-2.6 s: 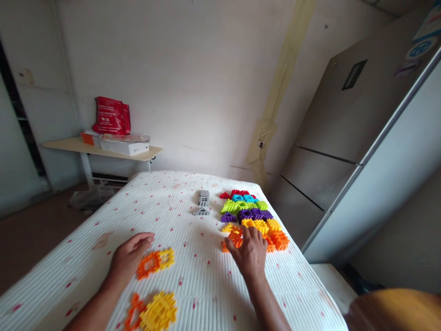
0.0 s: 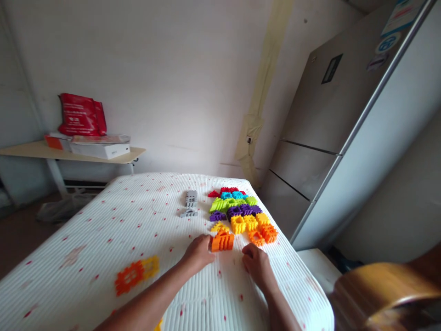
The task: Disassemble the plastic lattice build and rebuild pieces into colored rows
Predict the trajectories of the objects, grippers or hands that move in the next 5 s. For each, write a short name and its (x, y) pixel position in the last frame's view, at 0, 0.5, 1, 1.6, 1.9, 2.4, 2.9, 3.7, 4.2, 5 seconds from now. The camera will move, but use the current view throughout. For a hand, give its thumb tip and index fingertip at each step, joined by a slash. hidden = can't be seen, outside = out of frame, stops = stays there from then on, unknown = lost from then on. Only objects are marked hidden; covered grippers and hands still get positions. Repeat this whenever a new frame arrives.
stack of orange lattice pieces: (223, 242) (226, 242) (236, 240) (241, 239) stops
yellow square lattice piece: (150, 267) (150, 267) (150, 267) (150, 267) (150, 267) (150, 267) (150, 269) (206, 236) (256, 219) (252, 221)
orange triangular lattice piece: outside outside outside outside outside outside (112, 330) (133, 305) stops
left hand: (217, 249)/(215, 243) (222, 248)/(219, 243) (233, 245)/(230, 237) (237, 243)/(234, 235) (235, 242)/(231, 238) (117, 271)/(124, 262) outside/(131, 277) (164, 248)/(168, 240) (154, 248)/(156, 247) (153, 248)/(156, 247)
right hand: (249, 259)/(243, 258) (252, 261)/(245, 260) (252, 261)/(246, 260) (251, 260)/(245, 260) (251, 261)/(245, 261) (230, 267)/(225, 271) (150, 283)/(143, 263) (211, 246)/(208, 228) (260, 224)/(253, 217) (259, 224)/(250, 220)

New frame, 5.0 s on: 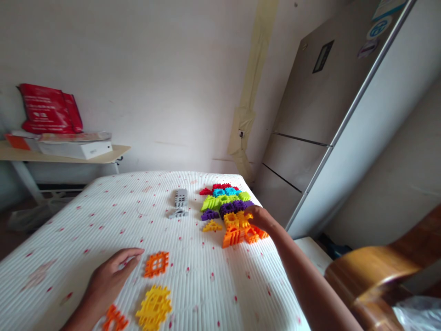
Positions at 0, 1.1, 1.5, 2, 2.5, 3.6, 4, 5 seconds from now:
orange square frame piece: (156, 265) (156, 265) (156, 265) (156, 265) (172, 261) (175, 258) (175, 258) (266, 225)
right hand: (253, 220)/(244, 216) (255, 220)/(245, 210) (256, 218)/(244, 206) (169, 274)/(158, 269) (173, 251)/(171, 250) (179, 261)/(184, 255) (173, 269)/(183, 254) (265, 228)/(268, 222)

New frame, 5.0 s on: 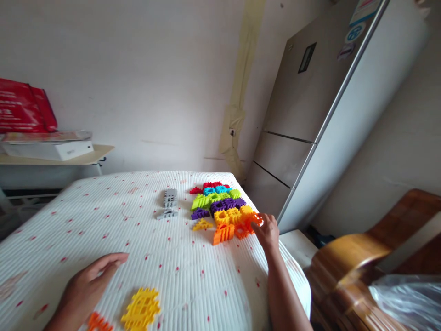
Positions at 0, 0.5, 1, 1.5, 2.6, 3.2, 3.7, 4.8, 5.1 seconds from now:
yellow square lattice piece: (141, 309) (141, 309) (141, 309) (134, 310) (176, 264) (176, 262) (189, 237) (234, 213) (236, 212)
solid yellow square tile: (141, 316) (141, 316) (141, 316) (141, 316) (141, 316) (141, 316) (145, 302) (144, 277) (139, 266)
left hand: (118, 263)/(123, 260) (120, 262)/(125, 260) (119, 261)/(124, 259) (118, 261)/(124, 258) (118, 261)/(124, 259) (124, 267)/(131, 262) (132, 316)/(158, 296) (138, 278)/(154, 261) (140, 269)/(146, 251)
right hand: (254, 223)/(257, 217) (254, 225)/(257, 218) (244, 219)/(246, 214) outside/(143, 309) (184, 258)/(175, 252) (173, 274)/(181, 258) (189, 249)/(192, 233) (234, 215)/(237, 212) (235, 209)/(237, 205)

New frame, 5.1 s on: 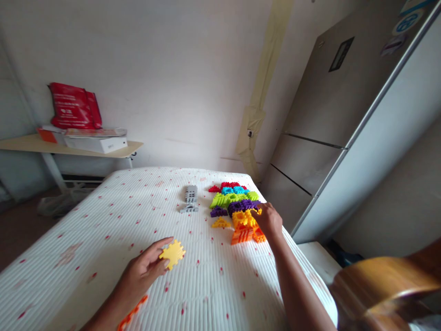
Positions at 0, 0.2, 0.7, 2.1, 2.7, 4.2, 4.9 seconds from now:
solid yellow square tile: (173, 253) (175, 252) (174, 253) (268, 209) (264, 211) stops
orange triangular lattice piece: (134, 311) (134, 311) (134, 311) (134, 311) (134, 311) (181, 256) (177, 272)
left hand: (168, 256)/(173, 240) (168, 250)/(173, 236) (167, 251)/(175, 237) (155, 244)/(157, 248) (154, 247)/(156, 248) (175, 257)/(183, 250) (180, 262)/(183, 266)
right hand: (255, 210)/(257, 207) (232, 220)/(231, 215) (178, 267)/(180, 244) (267, 212)/(272, 207) (263, 214)/(268, 210) (199, 249)/(194, 251) (194, 262)/(188, 261)

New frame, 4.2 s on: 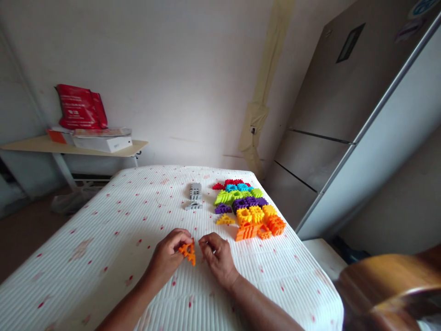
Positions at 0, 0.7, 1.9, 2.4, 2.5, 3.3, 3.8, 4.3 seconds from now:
orange triangular lattice piece: (188, 252) (184, 267) (183, 248) (185, 246) (185, 247) (181, 249) (250, 220) (250, 223)
left hand: (182, 252)/(189, 246) (186, 257)/(189, 261) (171, 256)/(182, 240) (171, 247)/(182, 238) (172, 249)/(183, 239) (178, 250)/(181, 251) (174, 245)/(176, 244) (173, 245)/(176, 245)
right hand: (205, 245)/(200, 247) (200, 257)/(194, 256) (202, 253)/(192, 246) (197, 244)/(191, 239) (198, 243)/(193, 242) (186, 250)/(188, 248) (249, 224)/(243, 217) (252, 226)/(245, 219)

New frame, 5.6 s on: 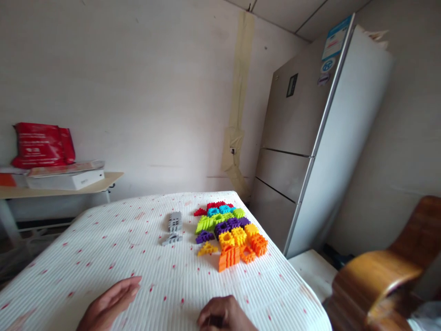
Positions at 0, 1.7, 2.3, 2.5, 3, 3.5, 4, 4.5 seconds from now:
stack of orange lattice pieces: (229, 258) (159, 255) (143, 276) stops
bunch of yellow and purple lattice pieces: (232, 232) (232, 232) (232, 232) (232, 232) (216, 238) (206, 251) (189, 253) (146, 258)
stack of lime green lattice pieces: (207, 222) (207, 222) (207, 222) (207, 222) (207, 222) (207, 222) (185, 223) (176, 223)
left hand: (140, 290)/(140, 283) (166, 272)/(171, 263) (141, 268)/(144, 256) (161, 254)/(159, 236) (194, 267)/(193, 233) (192, 275)/(199, 240) (190, 257)/(192, 239) (137, 271)/(142, 253)
right hand: outside/(201, 327) (173, 270)/(180, 253) (218, 222)/(219, 222) (253, 216)/(255, 219) (233, 226)/(237, 226) (214, 237)/(219, 234) (194, 236)/(194, 233) (156, 243)/(156, 244)

